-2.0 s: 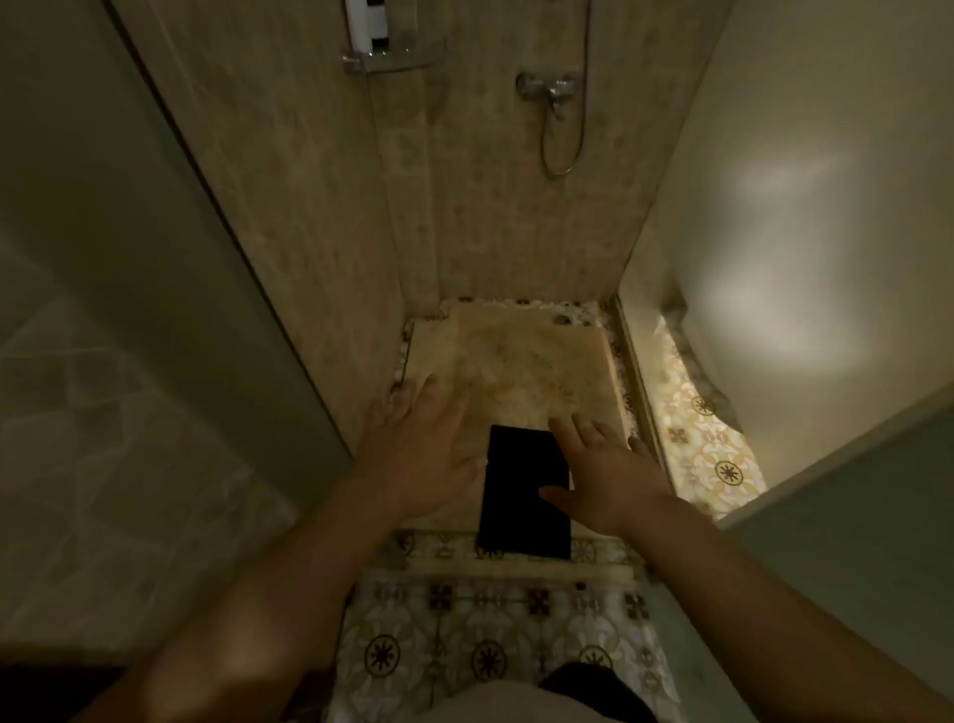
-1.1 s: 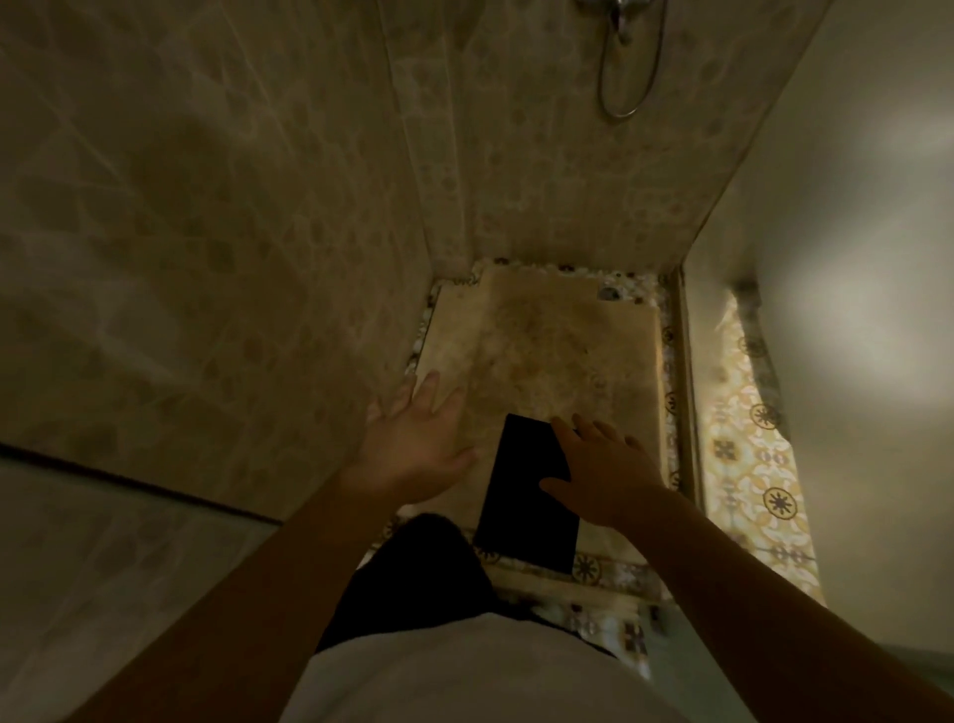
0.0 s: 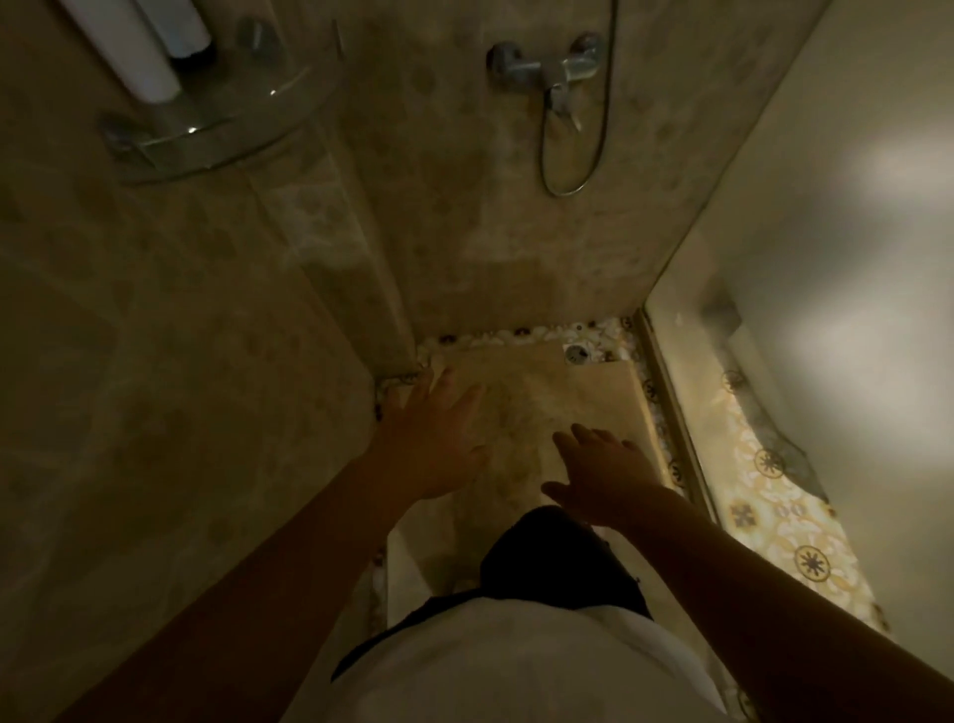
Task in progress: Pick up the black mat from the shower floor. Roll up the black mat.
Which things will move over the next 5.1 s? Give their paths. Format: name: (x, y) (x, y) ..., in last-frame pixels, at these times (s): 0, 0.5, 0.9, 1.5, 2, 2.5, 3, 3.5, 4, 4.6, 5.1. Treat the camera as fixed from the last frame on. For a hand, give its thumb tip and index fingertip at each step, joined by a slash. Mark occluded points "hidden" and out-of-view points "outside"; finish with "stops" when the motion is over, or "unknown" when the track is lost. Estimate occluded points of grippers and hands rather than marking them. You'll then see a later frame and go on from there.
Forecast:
left hand: (492, 440)/(478, 378) (613, 279)/(615, 234) (745, 284)/(779, 255) (787, 378)/(854, 413) (696, 434)/(734, 498) (669, 466)/(688, 525) (643, 509)/(647, 547) (588, 531)/(590, 559) (586, 541)/(580, 556) (596, 544)/(591, 554) (595, 544)/(593, 553)
right hand: (539, 487)/(552, 431) (624, 339)/(640, 311) (716, 334)/(754, 323) (714, 395)/(751, 439) (623, 433)/(636, 490) (585, 463)/(587, 506) (579, 494)/(569, 515) (542, 522)/(542, 538) (529, 543)/(539, 558) (530, 546)/(533, 556) (527, 550)/(530, 559)

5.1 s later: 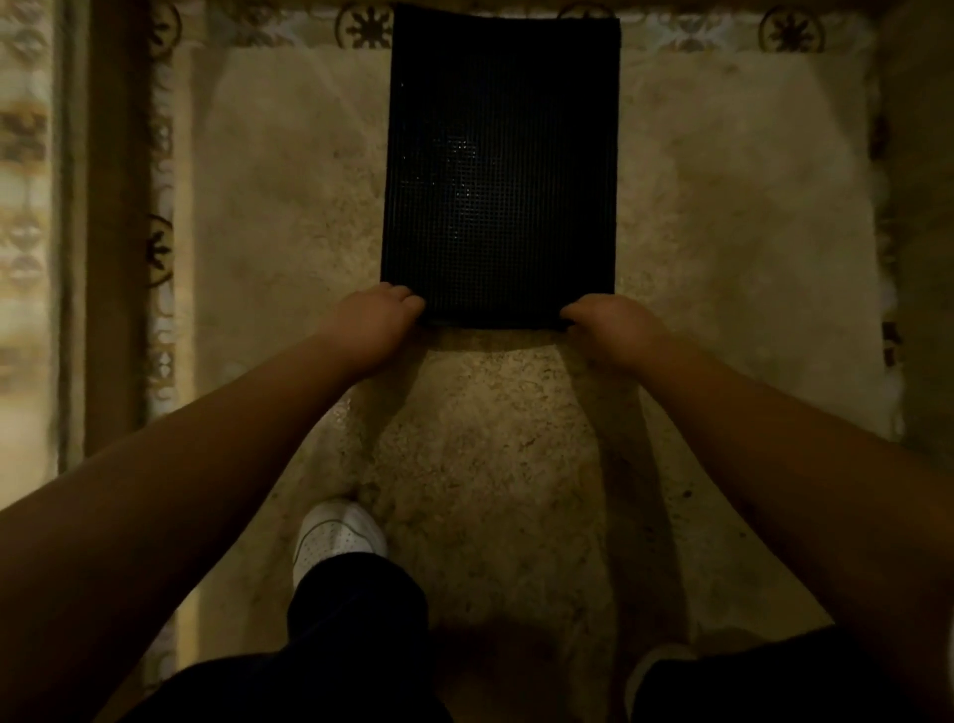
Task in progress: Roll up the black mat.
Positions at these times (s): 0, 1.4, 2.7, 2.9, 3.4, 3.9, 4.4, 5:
black rubber mat: (502, 170) (486, 196) (492, 196) (490, 197) (494, 206) stops
left hand: (407, 327)/(415, 311) (428, 347)/(423, 337) (414, 346)/(432, 303) (410, 342)/(431, 296) (420, 336)/(425, 303) (414, 332)/(430, 299) (408, 342)/(425, 298) (417, 312)/(426, 286)
right hand: (575, 328)/(562, 313) (575, 344)/(562, 326) (570, 330)/(559, 306) (577, 338)/(562, 300) (563, 333)/(557, 310) (559, 329)/(553, 299) (567, 329)/(565, 298) (582, 319)/(568, 291)

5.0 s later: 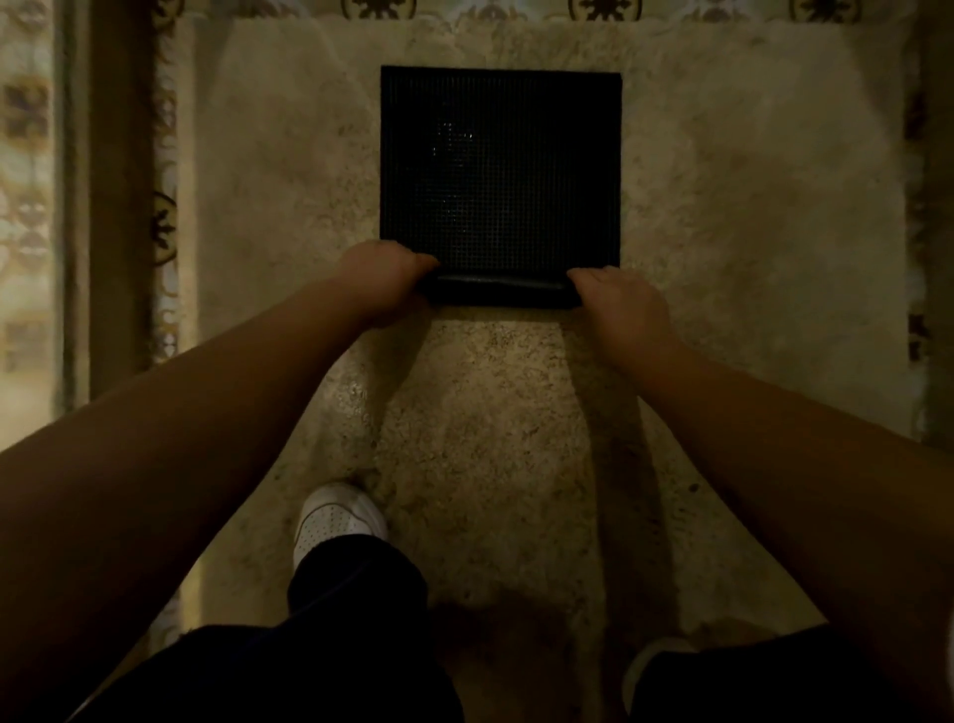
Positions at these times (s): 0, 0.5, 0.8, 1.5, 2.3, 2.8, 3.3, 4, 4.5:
black rubber mat: (499, 188) (494, 205) (494, 201) (496, 227) (498, 217) (494, 220) (491, 245) (491, 240) (491, 237)
left hand: (421, 296)/(431, 270) (420, 326)/(426, 279) (426, 304)/(423, 278) (446, 326)/(434, 285) (432, 312)/(436, 272) (434, 294)/(430, 267) (444, 316)/(443, 284) (447, 313)/(436, 277) (437, 287)/(450, 251)
right hand: (591, 307)/(577, 277) (580, 310)/(570, 281) (577, 306)/(577, 263) (572, 324)/(570, 291) (580, 298)/(569, 261) (583, 287)/(575, 273) (563, 321)/(560, 278) (571, 310)/(573, 273) (566, 296)/(571, 245)

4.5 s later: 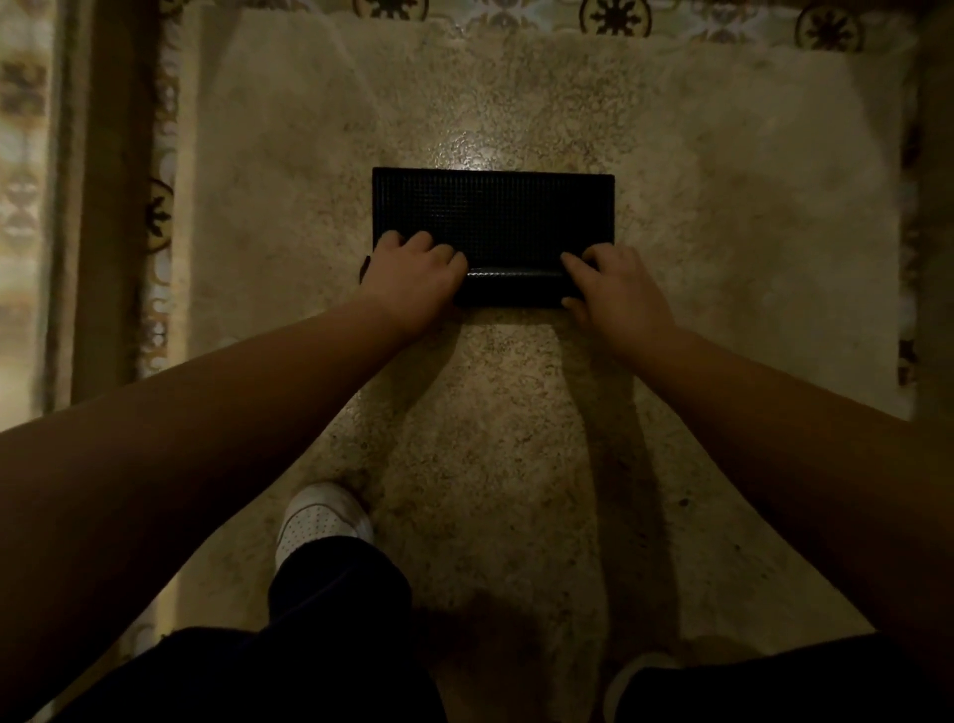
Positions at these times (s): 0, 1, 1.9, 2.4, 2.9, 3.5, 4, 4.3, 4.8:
black rubber mat: (493, 240) (497, 251) (499, 260) (493, 284) (502, 280) (503, 270) (505, 257) (503, 241) (500, 299)
left hand: (437, 288)/(452, 253) (428, 300)/(449, 253) (432, 293)/(431, 256) (436, 315)/(436, 270) (430, 302)/(438, 247) (414, 299)/(411, 238) (398, 285)/(400, 216) (391, 257)/(399, 201) (386, 302)/(397, 248)
right hand: (566, 304)/(573, 253) (555, 322)/(563, 275) (565, 314)/(573, 252) (567, 318)/(577, 282) (570, 306)/(574, 256) (587, 300)/(593, 241) (619, 280)/(607, 230) (608, 271)/(606, 224) (624, 328)/(608, 284)

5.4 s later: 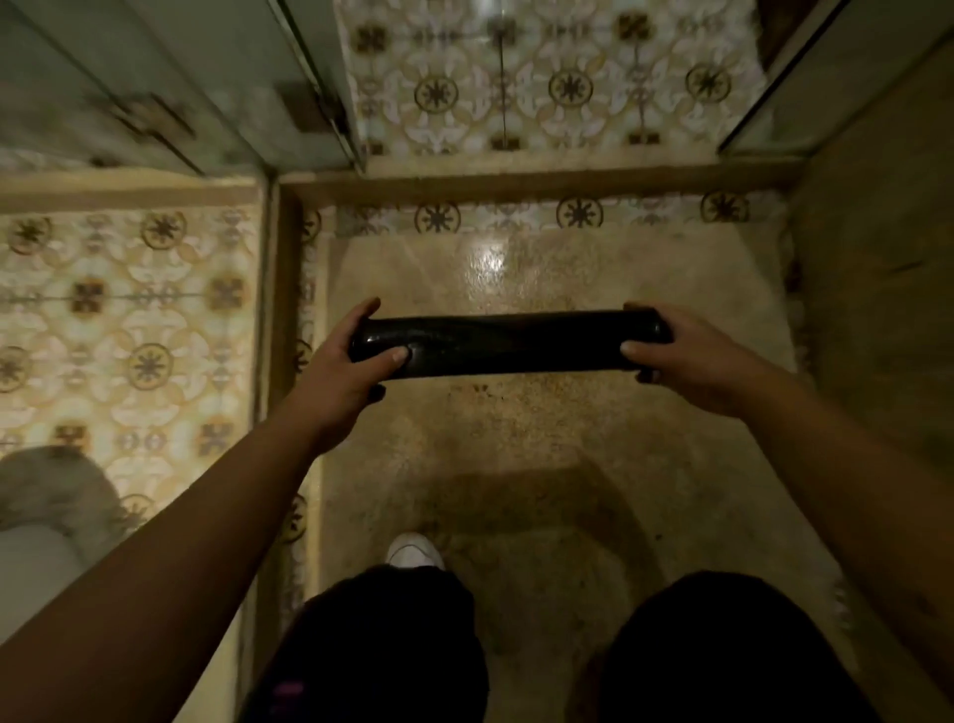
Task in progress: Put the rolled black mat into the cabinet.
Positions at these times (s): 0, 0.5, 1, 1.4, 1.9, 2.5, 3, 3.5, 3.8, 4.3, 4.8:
black rubber mat: (510, 343) hidden hidden hidden hidden hidden outside outside outside outside outside

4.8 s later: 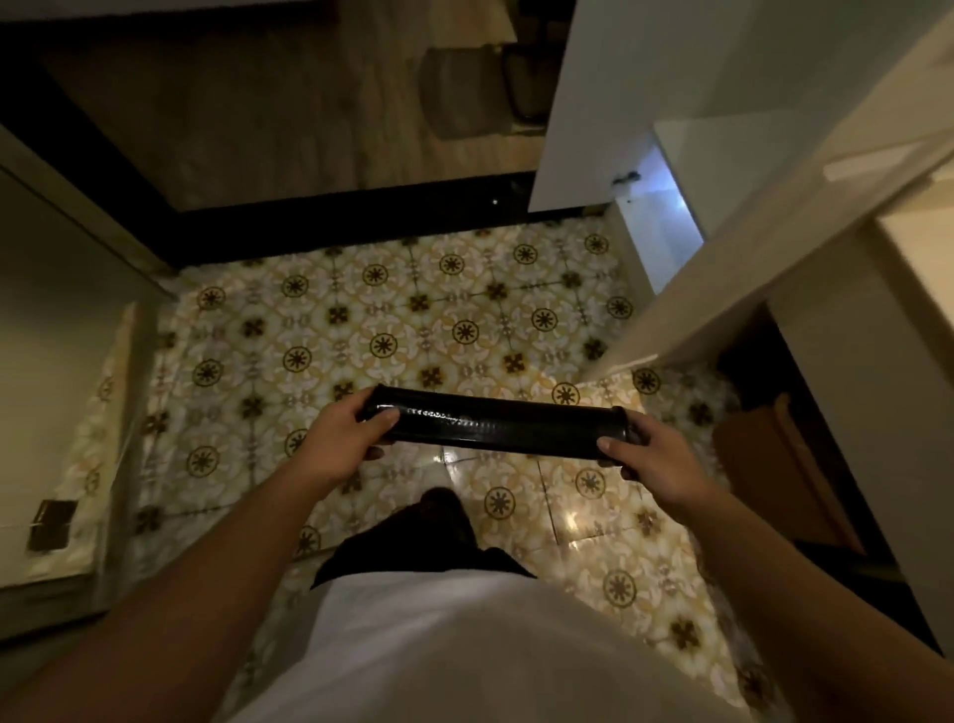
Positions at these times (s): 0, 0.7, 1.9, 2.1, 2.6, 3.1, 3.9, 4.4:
black rubber mat: (499, 425) (499, 197) (671, 96) (683, 97) (659, 196) (642, 249) (650, 214) (654, 203)
left hand: (393, 408)/(398, 393) (425, 162)/(426, 149) (647, 44)/(652, 49) (666, 50)/(678, 45) (643, 155)/(646, 158) (626, 218)/(631, 219) (621, 205)/(617, 201) (627, 201)/(621, 199)
right hand: (597, 438)/(597, 410) (571, 224)/(579, 218) (697, 134)/(711, 154) (701, 139)/(715, 159) (675, 228)/(687, 242) (655, 275)/(667, 279) (676, 222)/(683, 231) (647, 202)/(651, 213)

